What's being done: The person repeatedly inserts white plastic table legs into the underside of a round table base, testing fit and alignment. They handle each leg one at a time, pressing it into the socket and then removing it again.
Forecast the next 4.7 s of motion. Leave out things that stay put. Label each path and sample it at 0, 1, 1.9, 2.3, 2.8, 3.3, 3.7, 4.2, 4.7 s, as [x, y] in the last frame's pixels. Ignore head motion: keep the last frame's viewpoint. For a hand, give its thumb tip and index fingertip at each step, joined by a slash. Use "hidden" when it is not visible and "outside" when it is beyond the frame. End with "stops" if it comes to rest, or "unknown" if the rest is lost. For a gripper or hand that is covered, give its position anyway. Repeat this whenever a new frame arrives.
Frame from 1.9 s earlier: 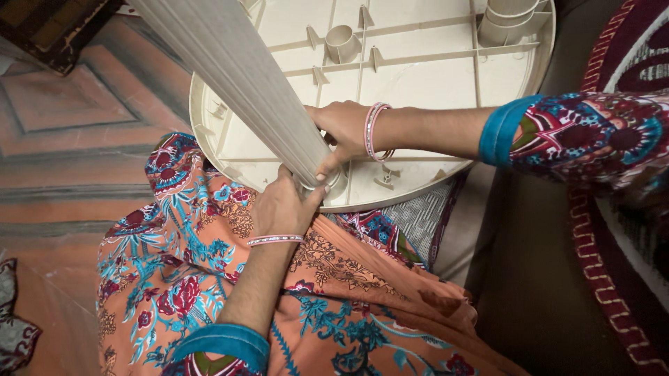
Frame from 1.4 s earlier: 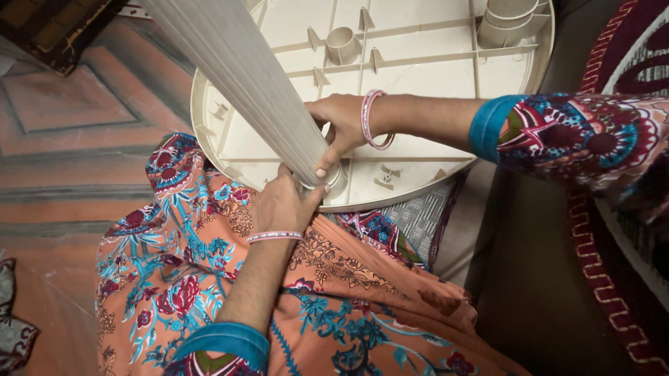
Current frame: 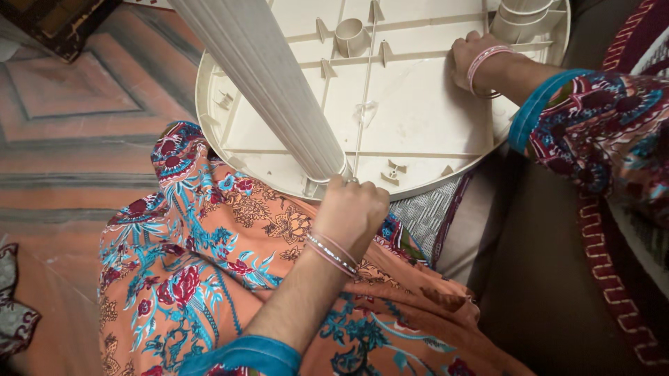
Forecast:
round white plastic tabletop: [376, 71] [368, 72] [364, 67] [365, 72] [367, 73] [352, 68] [360, 74] [357, 66] [352, 68]
white ribbed plastic table leg: [267, 75] [214, 75] [136, 60] [161, 67] [148, 63] [147, 53] [166, 61] [138, 42] [149, 54]
white ribbed plastic table leg: [523, 10] [527, 11] [507, 32] [516, 42] [510, 38] [443, 58] [451, 64] [441, 53] [423, 59]
white ribbed plastic table leg: hidden [221, 17] outside [263, 4] outside hidden hidden hidden hidden
left hand: [368, 212]/[370, 206] [342, 203]/[339, 202] [250, 183]/[249, 182] [367, 212]/[356, 200] [359, 210]/[361, 211] [300, 205]/[301, 200] [320, 202]/[323, 194] [315, 204]/[318, 198] [309, 199]/[307, 196]
right hand: [460, 72]/[465, 53] [450, 78]/[454, 72] [405, 107]/[412, 100] [405, 118]/[418, 109] [399, 124]/[415, 116] [375, 158]/[375, 144] [359, 160]/[363, 153] [388, 196]/[402, 179] [416, 182]/[412, 176]

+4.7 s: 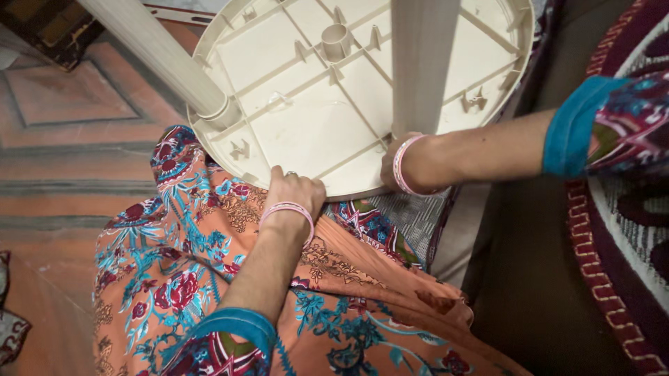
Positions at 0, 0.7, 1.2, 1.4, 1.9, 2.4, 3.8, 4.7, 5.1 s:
round white plastic tabletop: [353, 71] [346, 71] [365, 75] [368, 75] [373, 77] stops
white ribbed plastic table leg: [157, 54] [161, 52] [183, 46] [189, 40] [204, 38] stops
white ribbed plastic table leg: [422, 63] [384, 70] [333, 80] [312, 79] [317, 85] [314, 82] [296, 77] [302, 81] [311, 84]
white ribbed plastic table leg: hidden hidden [494, 2] [502, 5] [505, 17] stops
left hand: [310, 199]/[308, 196] [284, 195]/[283, 195] [270, 196]/[264, 195] [270, 192]/[269, 194] [321, 203]/[310, 174] [351, 205]/[330, 184] [352, 197]/[331, 189] stops
right hand: [415, 183]/[411, 178] [437, 159]/[435, 155] [395, 206]/[403, 197] [377, 217]/[389, 204] [400, 188]/[385, 154] [353, 165]/[330, 138] [352, 167]/[323, 129] [354, 169]/[326, 136] [351, 162]/[327, 135]

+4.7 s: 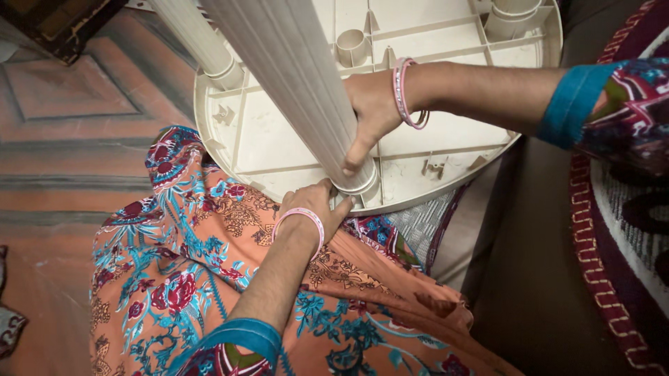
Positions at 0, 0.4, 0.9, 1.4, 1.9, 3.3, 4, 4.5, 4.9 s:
white ribbed plastic table leg: [301, 84] [310, 88] [299, 84] [298, 89] [302, 91] [361, 114] [357, 128] [363, 133] [363, 133]
left hand: [351, 203]/[331, 192] [351, 202]/[330, 194] [351, 201]/[331, 191] [351, 202]/[331, 196] [350, 202]/[331, 197] [351, 200]/[333, 199] [350, 201]/[332, 201] [349, 204]/[327, 178] [371, 217]/[360, 187]
right hand: [354, 174]/[326, 140] [351, 167]/[327, 139] [357, 172]/[326, 140] [358, 173]/[328, 141] [354, 161]/[323, 128] [412, 139]/[425, 103] [405, 150]/[414, 110] [399, 84]/[418, 58] [460, 88]/[475, 74]

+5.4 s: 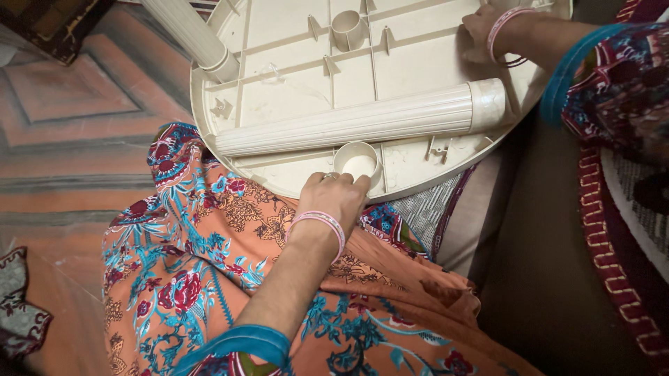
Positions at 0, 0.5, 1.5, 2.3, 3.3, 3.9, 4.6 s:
round white plastic tabletop: [374, 66] [373, 66] [368, 64] [369, 61] [367, 67] [370, 59] [361, 59]
white ribbed plastic table leg: [190, 33] [184, 29] [206, 12] outside [236, 11] outside hidden
white ribbed plastic table leg: [361, 121] [360, 125] [314, 131] [294, 120] [293, 124] [288, 115] [246, 84]
white ribbed plastic table leg: hidden hidden outside [534, 9] [532, 13] [528, 14] [417, 57]
left hand: [357, 198]/[359, 192] [354, 197]/[358, 193] [288, 179]/[288, 180] [350, 188]/[325, 162] [405, 192]/[404, 190] [383, 192]/[384, 189] [266, 177]/[265, 182]
right hand: [469, 58]/[474, 27] [477, 59]/[470, 32] [460, 69]/[456, 54] [442, 81]/[443, 67] [430, 73]/[456, 62] [441, 74]/[443, 71] [365, 173]/[359, 150]

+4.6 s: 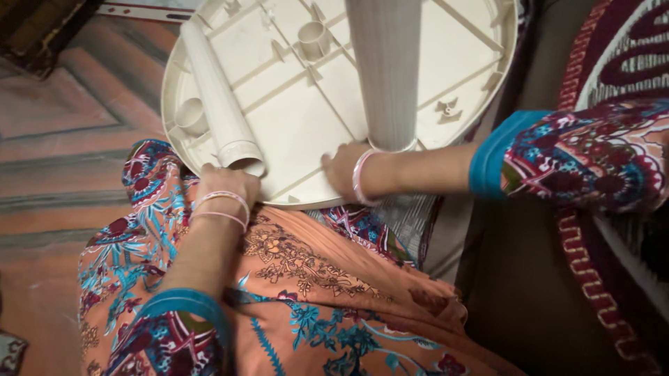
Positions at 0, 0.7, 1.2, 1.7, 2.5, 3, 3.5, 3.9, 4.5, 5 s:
white ribbed plastic table leg: hidden hidden hidden hidden [445, 24] [455, 12] [473, 13] stops
white ribbed plastic table leg: [222, 100] [216, 106] [214, 111] [204, 89] [194, 109] [180, 107] [199, 51] stops
white ribbed plastic table leg: [387, 68] [386, 66] [384, 68] [305, 81] [235, 92] [212, 91] [167, 99] [186, 92] [196, 102] [196, 103]
left hand: [248, 191]/[247, 195] [303, 203]/[301, 200] [330, 205]/[335, 203] [276, 199]/[276, 198] [248, 201]/[246, 203] [283, 209]/[271, 211] [259, 201]/[242, 205] [277, 204]/[251, 190] [285, 206]/[248, 187] [288, 207]/[253, 189]
right hand: [346, 181]/[339, 159] [344, 185]/[345, 173] [373, 182]/[371, 175] [321, 206]/[320, 203] [396, 170]/[384, 162] [373, 191]/[372, 179] [344, 211]/[342, 206] [327, 176]/[314, 141] [220, 163]/[210, 91] [223, 160]/[213, 93]

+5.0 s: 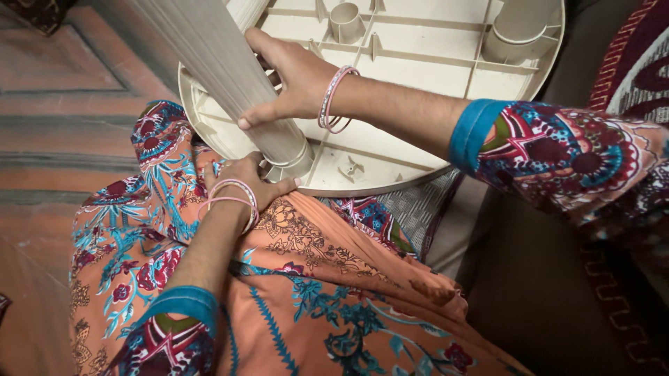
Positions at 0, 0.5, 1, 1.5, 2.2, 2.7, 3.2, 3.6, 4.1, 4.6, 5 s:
right hand: [246, 129]/[244, 59] [251, 130]/[229, 51] [248, 125]/[226, 57] [249, 125]/[224, 56] [253, 126]/[233, 58] [259, 132]/[241, 58] [258, 131]/[240, 71] [264, 132]/[234, 63] [266, 129]/[237, 65] [265, 130]/[234, 67] [262, 129]/[236, 71]

